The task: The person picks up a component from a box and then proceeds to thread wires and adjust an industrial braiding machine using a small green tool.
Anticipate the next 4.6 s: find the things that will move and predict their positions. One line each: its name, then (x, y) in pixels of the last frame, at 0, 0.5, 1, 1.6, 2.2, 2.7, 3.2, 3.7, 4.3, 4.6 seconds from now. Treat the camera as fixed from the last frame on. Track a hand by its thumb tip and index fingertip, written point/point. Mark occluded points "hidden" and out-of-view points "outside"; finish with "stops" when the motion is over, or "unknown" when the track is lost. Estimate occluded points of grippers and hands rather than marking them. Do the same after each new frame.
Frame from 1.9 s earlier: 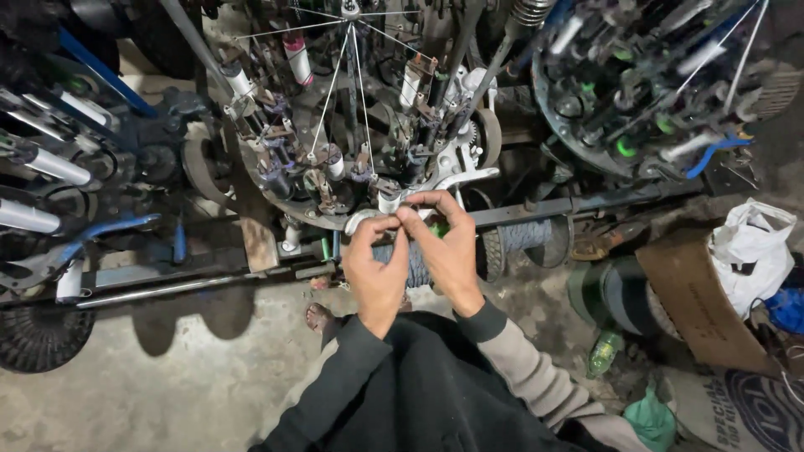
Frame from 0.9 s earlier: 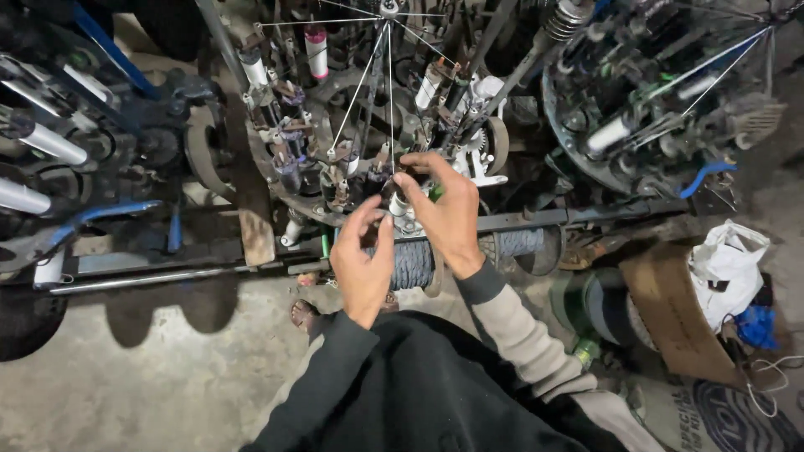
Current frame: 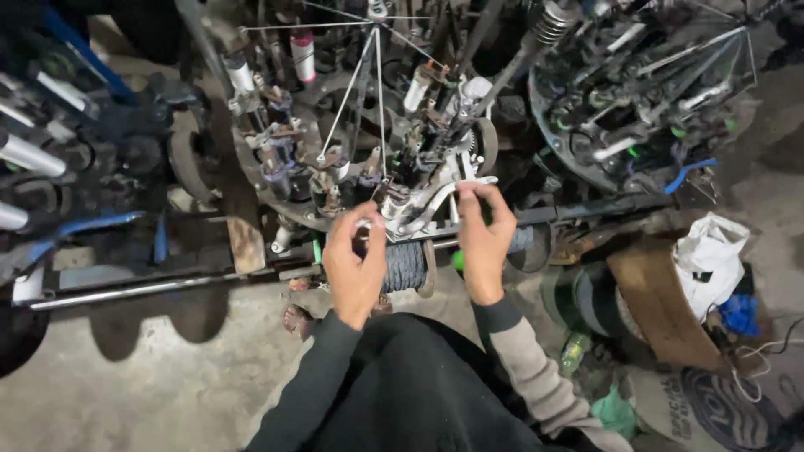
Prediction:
small green plastic bobbin: (457, 261) (387, 257) (431, 237) (493, 200) (492, 201) (468, 244) (392, 297) (414, 312) (436, 312) (444, 321)
left hand: (384, 226)/(383, 206) (398, 264)/(394, 272) (428, 241)/(430, 217) (480, 209)/(487, 173) (485, 211)/(486, 177) (470, 255)/(472, 230) (411, 296)/(417, 297) (429, 313)/(425, 334) (449, 316)/(440, 334) (446, 325)/(439, 337)
right hand: (456, 194)/(450, 185) (482, 210)/(482, 211) (470, 196)/(451, 214) (470, 187)/(442, 200) (482, 203)/(453, 214) (473, 211)/(446, 222) (444, 249)/(430, 263) (433, 275)/(433, 287) (475, 290)/(463, 296) (460, 313)/(458, 309)

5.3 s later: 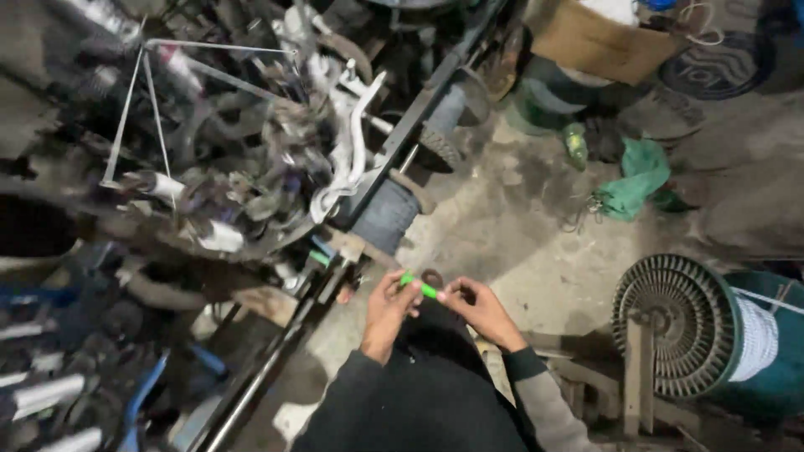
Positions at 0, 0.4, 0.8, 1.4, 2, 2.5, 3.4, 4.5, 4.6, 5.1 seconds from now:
small green plastic bobbin: (421, 288) (443, 323) (434, 412) outside outside outside outside hidden hidden hidden
left hand: (420, 283)/(414, 275) (438, 330)/(435, 328) outside/(438, 451) outside outside outside outside outside outside outside
right hand: (440, 296)/(444, 295) (442, 360)/(446, 356) outside outside outside outside outside outside outside outside

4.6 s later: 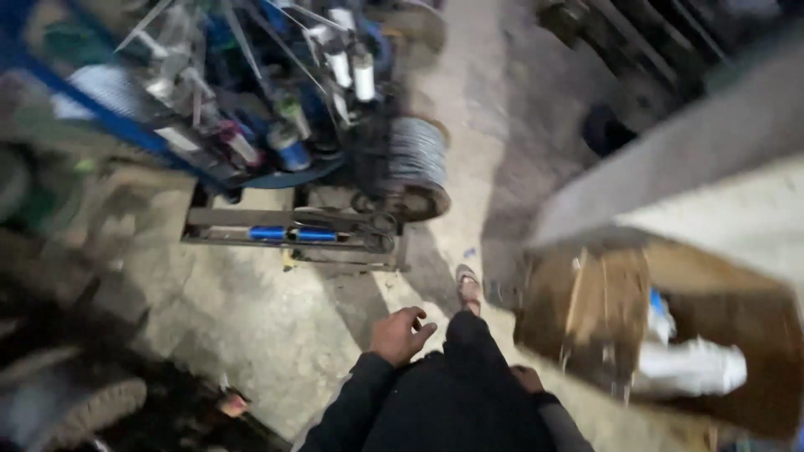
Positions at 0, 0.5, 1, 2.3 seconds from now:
left hand: (435, 325)/(424, 318) (521, 239)/(510, 243) (540, 140)/(523, 146) (466, 55)/(455, 68)
right hand: (506, 364)/(503, 369) (552, 214)/(554, 212) (526, 182)/(529, 189) outside

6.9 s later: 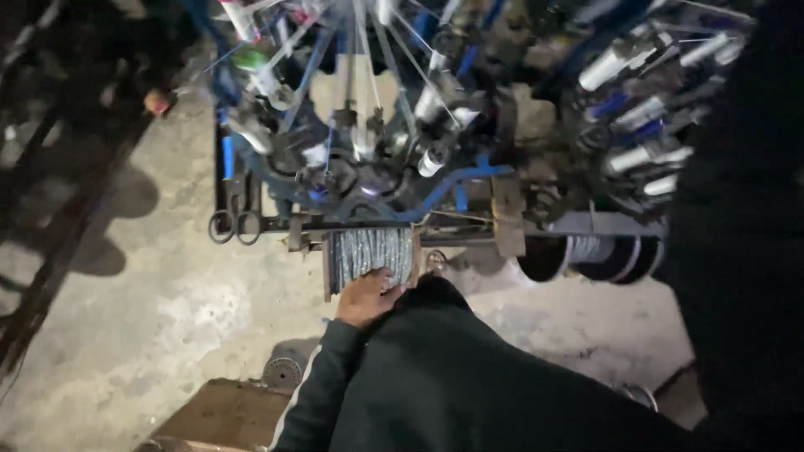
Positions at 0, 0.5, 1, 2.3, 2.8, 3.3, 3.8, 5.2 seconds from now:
left hand: (399, 289)/(389, 277) (407, 291)/(397, 280) (404, 291)/(393, 280) (402, 286)/(391, 278) (403, 290)/(390, 279) (402, 293)/(390, 283) (402, 296)/(387, 286) (406, 309)/(391, 296)

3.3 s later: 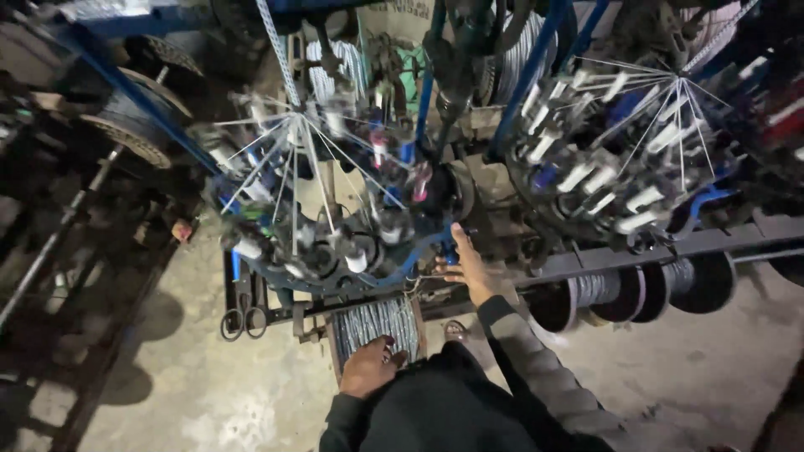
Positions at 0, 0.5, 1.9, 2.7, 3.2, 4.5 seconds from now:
left hand: (406, 353)/(394, 346) (405, 356)/(392, 349) (411, 368)/(397, 358) (410, 369)/(396, 359) (409, 372)/(396, 362) (447, 359)/(434, 351)
right hand: (456, 227)/(455, 238) (456, 231)/(451, 243) (457, 234)/(448, 248) (458, 235)/(456, 248) (458, 237)/(453, 246) (464, 231)/(477, 269)

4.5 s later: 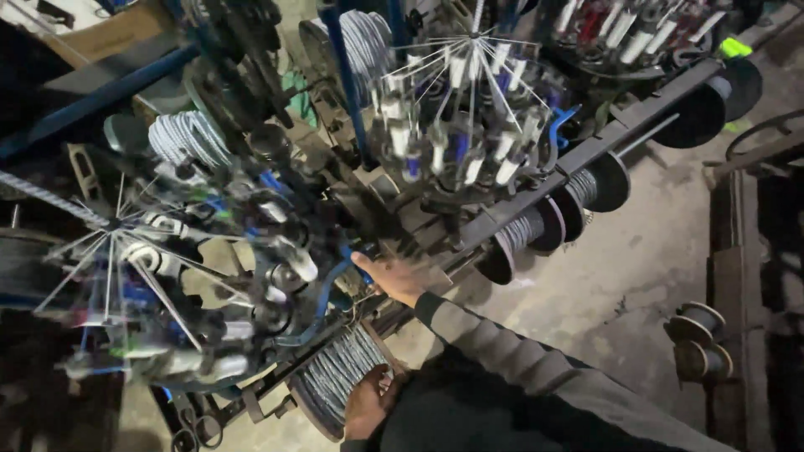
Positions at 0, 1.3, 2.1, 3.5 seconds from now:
left hand: (402, 374)/(391, 370) (496, 314)/(479, 318) (581, 326)/(564, 326) (450, 157)/(435, 152)
right hand: (353, 258)/(383, 285) (574, 53)/(560, 70) (565, 87)/(556, 104) (455, 119)/(446, 118)

